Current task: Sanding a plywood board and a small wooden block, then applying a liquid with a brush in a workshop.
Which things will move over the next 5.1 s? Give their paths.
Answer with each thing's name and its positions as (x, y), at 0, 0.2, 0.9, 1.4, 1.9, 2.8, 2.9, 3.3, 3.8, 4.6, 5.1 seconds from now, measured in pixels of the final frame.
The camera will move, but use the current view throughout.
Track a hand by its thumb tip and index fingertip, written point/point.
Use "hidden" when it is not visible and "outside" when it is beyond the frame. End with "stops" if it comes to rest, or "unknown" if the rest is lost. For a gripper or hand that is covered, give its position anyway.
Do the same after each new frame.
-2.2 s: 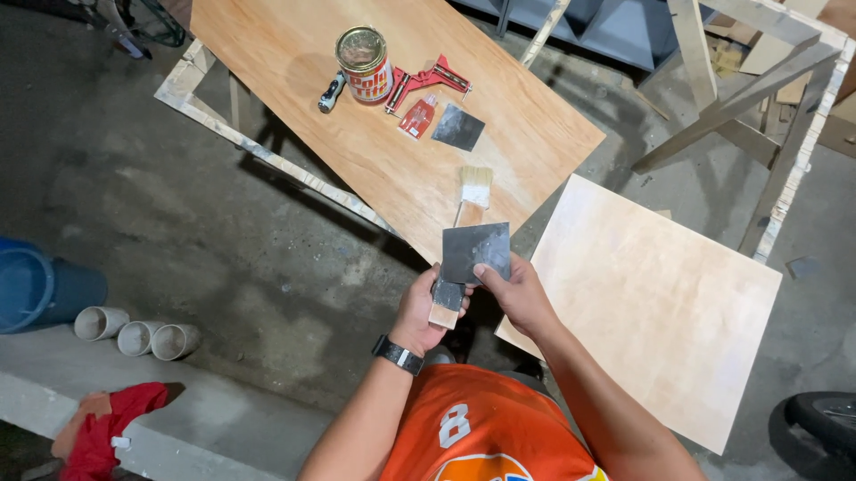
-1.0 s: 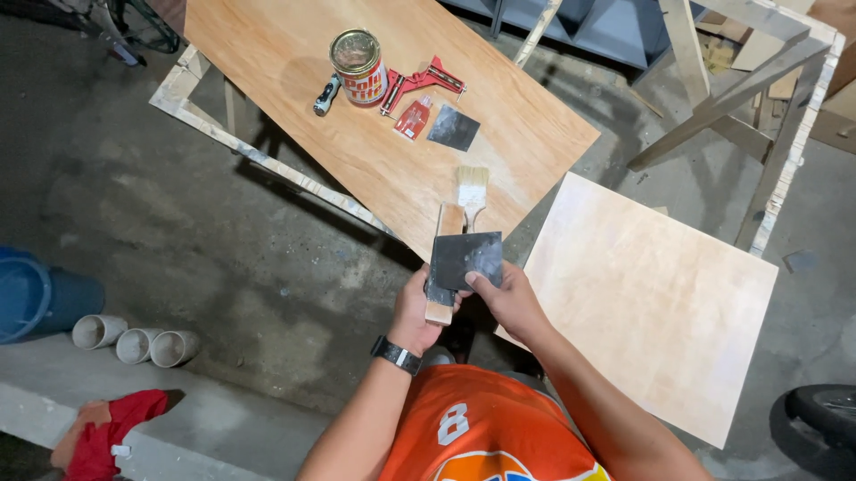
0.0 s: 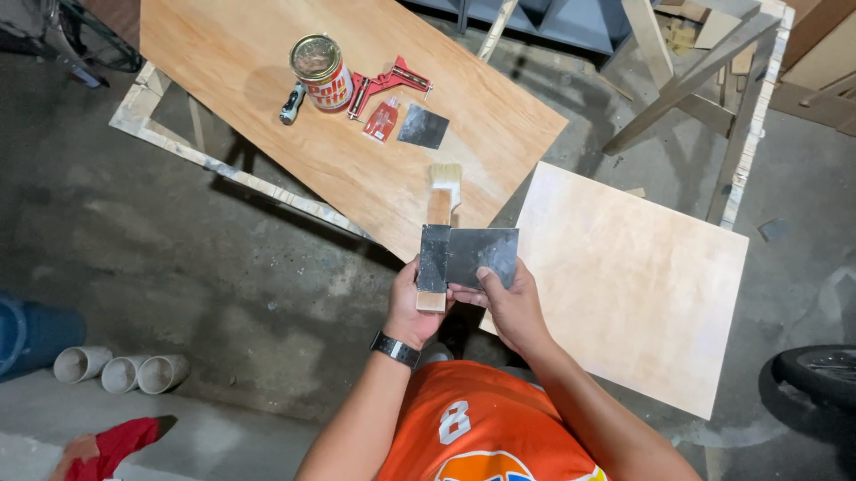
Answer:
wooden sanding block wrapped in sandpaper: (435, 251) (441, 250) (450, 250) (458, 253) (458, 260) (460, 257) (460, 255) (461, 250) (462, 254) (455, 257) (427, 259)
dark square of sandpaper: (481, 258) (489, 258) (496, 258) (522, 235) (521, 239) (519, 237) (517, 237) (521, 237) (517, 242) (509, 245) (498, 199)
left hand: (425, 252)/(442, 259) (432, 252)/(448, 261) (438, 249)/(456, 260) (445, 250)/(470, 262) (448, 257)/(473, 269) (451, 256)/(474, 268) (451, 254)/(475, 266) (450, 251)/(482, 260) (450, 253)/(478, 263) (446, 257)/(472, 269) (411, 259)/(432, 270)
right hand: (478, 264)/(481, 256) (487, 266)/(488, 255) (493, 266)/(494, 256) (517, 246)/(522, 235) (517, 250)/(521, 239) (516, 248)/(519, 235) (515, 248)/(519, 234) (518, 247)/(520, 235) (513, 251)/(517, 241) (506, 256)/(510, 242) (496, 204)/(500, 205)

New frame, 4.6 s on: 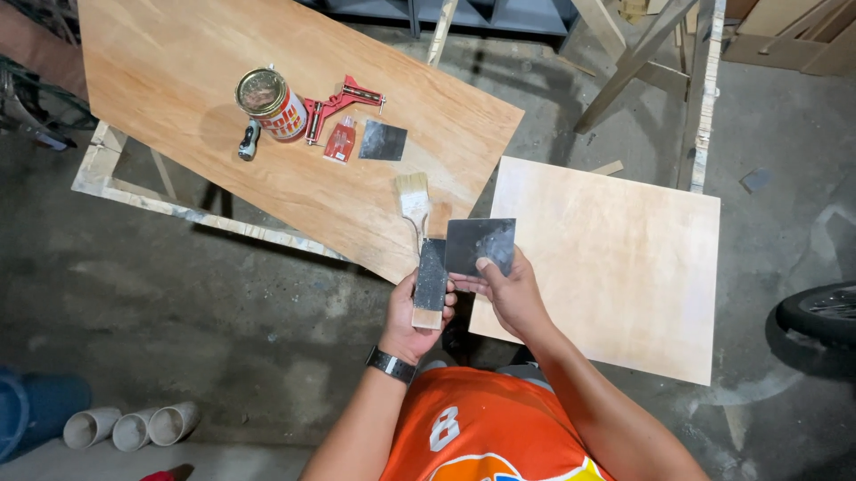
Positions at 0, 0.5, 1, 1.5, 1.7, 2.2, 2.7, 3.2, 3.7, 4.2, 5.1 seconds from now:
wooden sanding block wrapped in sandpaper: (432, 266) (407, 272) (365, 265) (390, 236) (392, 221) (383, 209) (411, 190) (456, 195) (472, 244) (506, 265) (509, 268)
dark square of sandpaper: (480, 247) (469, 200) (457, 174) stops
paintbrush: (415, 206) (415, 206) (415, 206) (433, 220) (468, 200) (449, 218) (449, 269) (530, 202) (535, 297) (616, 317) (783, 384)
left hand: (423, 268)/(450, 276) (390, 274)/(414, 281) (356, 278)/(368, 274) (377, 242)/(392, 248) (378, 229)/(387, 219) (366, 219)/(379, 204) (392, 197)/(406, 182) (436, 196)/(450, 189) (457, 246)/(471, 253) (497, 260)/(501, 268) (502, 262)/(504, 270)
right hand: (480, 259)/(483, 243) (468, 206)/(473, 205) (428, 228)/(441, 208) (452, 246)/(451, 239) (482, 229)/(475, 218) (468, 244)/(462, 227) (470, 277)/(460, 267) (534, 243)/(541, 219) (553, 319)/(550, 309) (631, 340)/(630, 329) (791, 410)/(793, 406)

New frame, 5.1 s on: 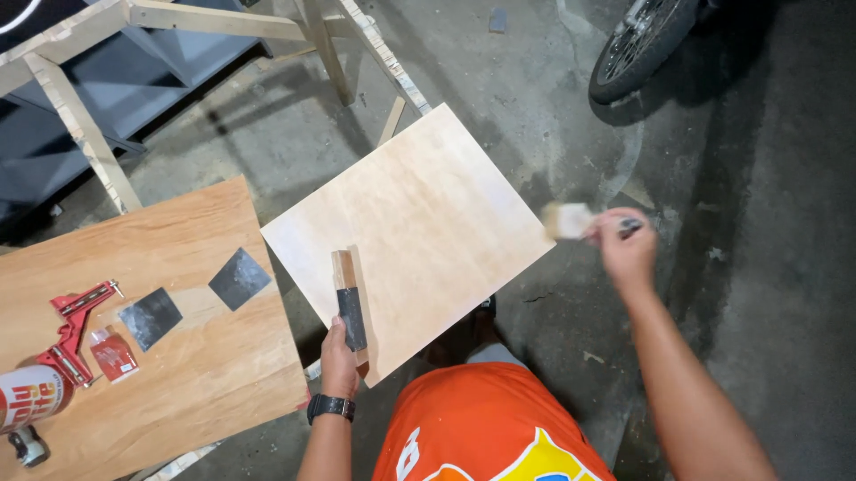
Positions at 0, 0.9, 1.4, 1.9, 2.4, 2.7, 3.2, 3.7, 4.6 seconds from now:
paintbrush: (576, 222) (419, 277) (450, 214) (507, 136) (524, 124) (399, 231) (428, 160) (505, 82) (352, 221)
right hand: (606, 222)/(604, 218) (436, 281)/(436, 272) (468, 222)/(463, 223) (516, 152)/(515, 145) (527, 135)/(526, 132) (420, 238)/(414, 235) (442, 172)/(440, 164) (508, 92)/(509, 85) (371, 214)/(364, 216)

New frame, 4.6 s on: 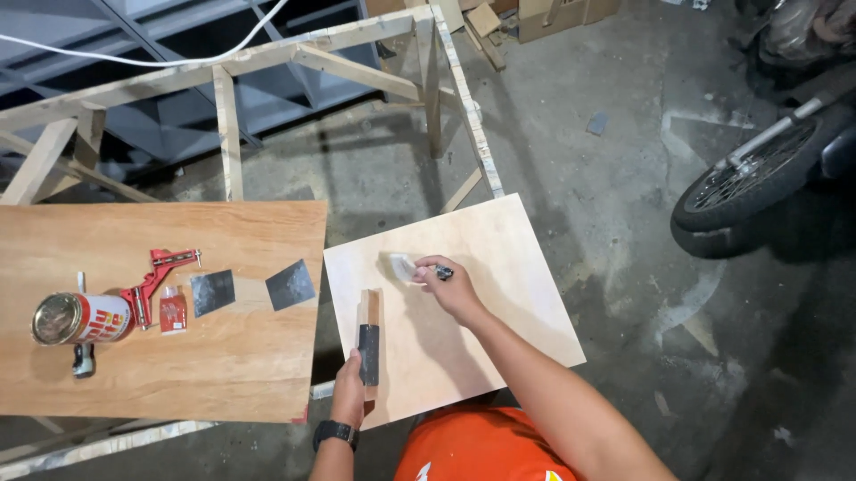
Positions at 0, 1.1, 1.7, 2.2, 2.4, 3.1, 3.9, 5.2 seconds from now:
wooden sanding block wrapped in sandpaper: (368, 346) (373, 347) (369, 349) (354, 371) (355, 366) (383, 344) (385, 348) (385, 358)
paintbrush: (404, 269) (529, 221) (488, 243) (559, 205) (436, 263) (489, 334) (609, 253) (474, 344)
left hand: (351, 349)/(368, 348) (357, 349)/(382, 353) (350, 352)/(369, 349) (336, 377)/(357, 374) (336, 371)/(361, 373) (366, 346)/(388, 351) (368, 348)/(391, 351) (368, 356)/(390, 368)
right hand: (422, 269)/(416, 267) (537, 233)/(537, 226) (504, 252)/(501, 246) (546, 219)/(544, 213) (453, 279)/(447, 275) (516, 353)/(513, 345) (602, 268)/(604, 256) (499, 356)/(493, 352)

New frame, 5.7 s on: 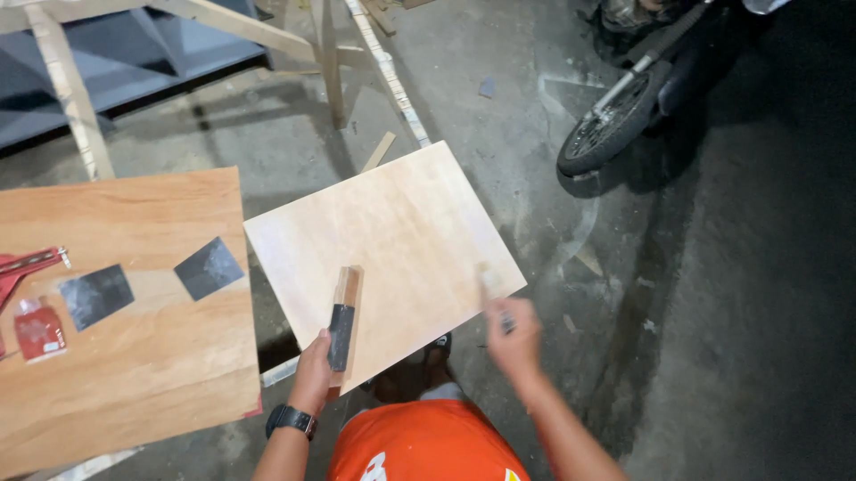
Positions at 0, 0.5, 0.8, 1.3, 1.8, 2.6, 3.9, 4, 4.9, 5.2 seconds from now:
wooden sanding block wrapped in sandpaper: (342, 327) (282, 324) (273, 348) (239, 377) (246, 382) (295, 347) (208, 344) (174, 376) (249, 371) (282, 329)
paintbrush: (487, 289) (449, 281) (461, 247) (313, 266) (284, 259) (529, 184) (289, 398) (255, 388) (190, 365) (190, 365)
left hand: (324, 330)/(332, 328) (266, 337)/(282, 332) (258, 359)/(276, 348) (216, 401)/(235, 384) (228, 401)/(250, 380) (276, 358)/(295, 348) (190, 367)/(219, 352) (159, 402)/(186, 383) (231, 384)/(264, 377) (261, 338)/(294, 340)
right hand: (495, 311)/(496, 306) (477, 287)/(475, 282) (472, 259)/(474, 252) (350, 258)/(341, 251) (317, 277)/(309, 272) (535, 194)/(535, 188) (312, 386)/(308, 387) (280, 364)/(275, 362) (280, 327)/(272, 324) (342, 310)/(334, 306)

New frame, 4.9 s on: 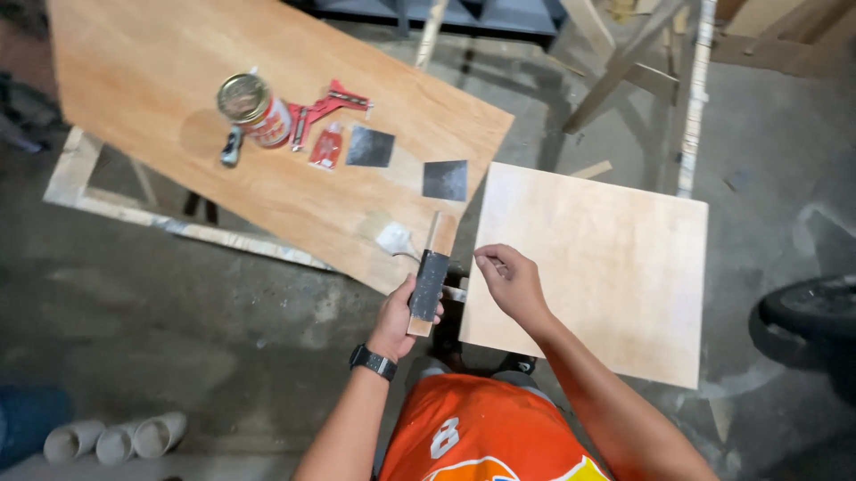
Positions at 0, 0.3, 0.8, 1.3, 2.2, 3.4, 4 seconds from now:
wooden sanding block wrapped in sandpaper: (431, 274) (475, 262) (381, 304) (367, 325) (379, 303) (429, 289) (417, 293)
dark square of sandpaper: (444, 180) (444, 180) (444, 180) (440, 184) (429, 190) (453, 286) (436, 286)
left hand: (414, 274)/(435, 286) (458, 257)/(477, 276) (362, 303)/(391, 307) (346, 325)/(376, 327) (358, 304)/(389, 305) (411, 286)/(436, 309) (397, 293)/(428, 311)
right hand: (479, 260)/(475, 253) (528, 282)/(523, 274) (447, 194)/(467, 186) (419, 200)/(459, 174) (423, 188)/(431, 186) (465, 300)/(432, 273) (429, 306)/(415, 272)

